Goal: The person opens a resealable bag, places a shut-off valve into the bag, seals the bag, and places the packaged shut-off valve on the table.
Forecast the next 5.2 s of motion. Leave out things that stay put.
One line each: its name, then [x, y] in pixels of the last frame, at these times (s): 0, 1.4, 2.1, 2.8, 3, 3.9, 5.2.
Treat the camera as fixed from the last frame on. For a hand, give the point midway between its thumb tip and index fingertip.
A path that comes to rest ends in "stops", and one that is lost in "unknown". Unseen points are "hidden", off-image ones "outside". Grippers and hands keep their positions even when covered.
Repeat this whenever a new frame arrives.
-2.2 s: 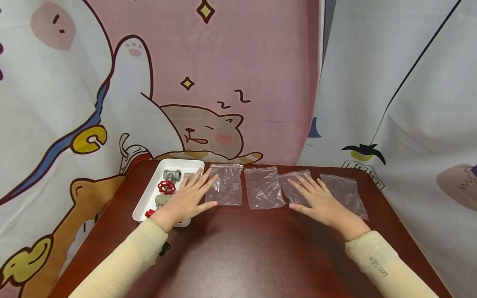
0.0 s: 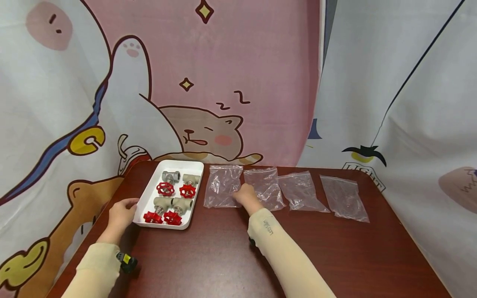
clear resealable plastic bag: [224, 186] [226, 187] [232, 191] [236, 202] [238, 204] [242, 208] [249, 215]
left hand: [141, 204] [141, 204] [143, 197] [199, 189] [209, 193] [219, 206] [231, 214]
right hand: [243, 194] [246, 185] [253, 188] [258, 193] [261, 194] [262, 197] [239, 199]

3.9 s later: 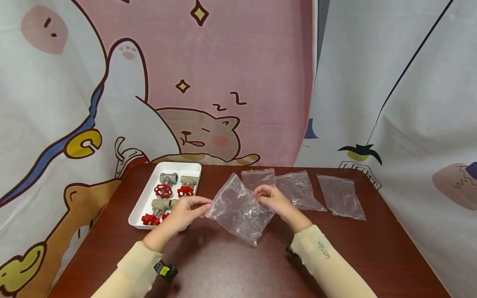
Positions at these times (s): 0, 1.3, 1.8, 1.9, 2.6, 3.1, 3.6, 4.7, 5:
clear resealable plastic bag: [240, 209] [247, 215] [248, 219] [248, 219] [250, 218] [246, 207] [247, 200] [245, 207] [245, 207]
left hand: [217, 206] [229, 214] [231, 213] [231, 213] [232, 213] [228, 208] [228, 205] [234, 212] [234, 216]
right hand: [260, 197] [236, 199] [241, 202] [240, 203] [243, 205] [249, 202] [247, 222] [262, 207] [261, 207]

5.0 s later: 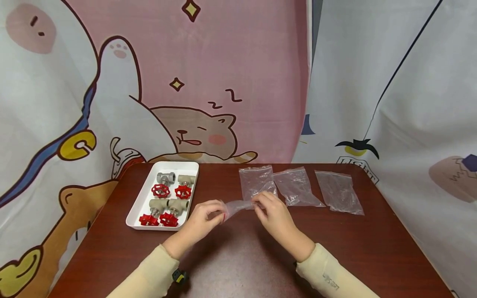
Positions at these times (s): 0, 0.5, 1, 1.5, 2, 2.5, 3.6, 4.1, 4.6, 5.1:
clear resealable plastic bag: [243, 205] [240, 207] [237, 206] [241, 200] [243, 196] stops
beige shut-off valve with red handwheel: [174, 212] [174, 212] [174, 212] [174, 212] [174, 212] [174, 212] [176, 208] [173, 198] [172, 182] [175, 178]
left hand: [232, 214] [234, 211] [237, 209] [225, 199] [189, 189] [173, 199] [179, 205] [176, 196] [172, 182] [178, 177]
right hand: [258, 205] [255, 206] [253, 204] [260, 201] [266, 197] [268, 196] [268, 195] [268, 195] stops

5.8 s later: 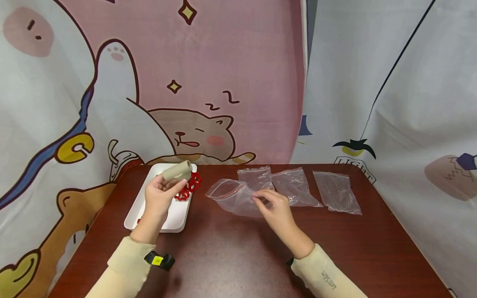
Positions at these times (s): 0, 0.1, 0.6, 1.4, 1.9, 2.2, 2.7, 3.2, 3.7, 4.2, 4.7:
clear resealable plastic bag: [239, 199] [239, 200] [236, 202] [237, 204] [237, 206] [238, 207] [238, 208] [238, 208] [237, 210] stops
beige shut-off valve with red handwheel: [182, 175] [184, 175] [198, 180] [209, 185] [216, 190] [218, 192] [218, 192] [218, 192] [220, 194] [220, 198] [222, 205]
left hand: [186, 177] [188, 178] [202, 182] [212, 186] [219, 193] [220, 194] [221, 193] [221, 193] [223, 195] [225, 197] [229, 202]
right hand: [258, 198] [257, 198] [253, 197] [249, 196] [248, 196] [250, 196] [248, 195] [239, 195] [240, 193] stops

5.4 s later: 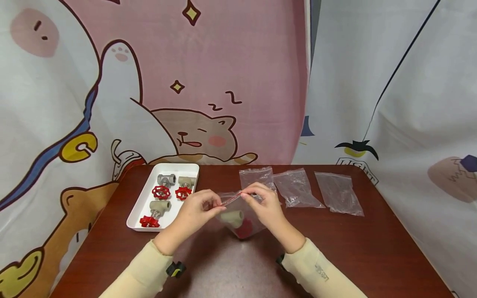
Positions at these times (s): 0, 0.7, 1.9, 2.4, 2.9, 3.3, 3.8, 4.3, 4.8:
left hand: [228, 209] [238, 201] stops

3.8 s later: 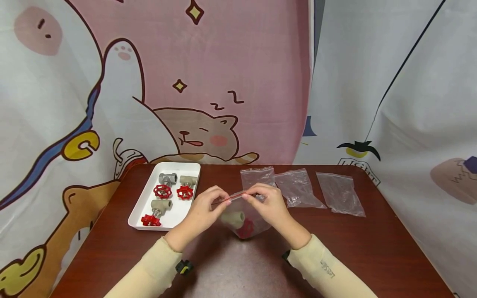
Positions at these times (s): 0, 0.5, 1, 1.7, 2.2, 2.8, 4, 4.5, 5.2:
left hand: [236, 203] [237, 202] [237, 201] [234, 203] [232, 204] [229, 204] [224, 206] stops
right hand: [249, 197] [250, 197] [251, 196] [249, 196] [250, 195] [251, 195] [253, 194] [255, 193] [257, 192]

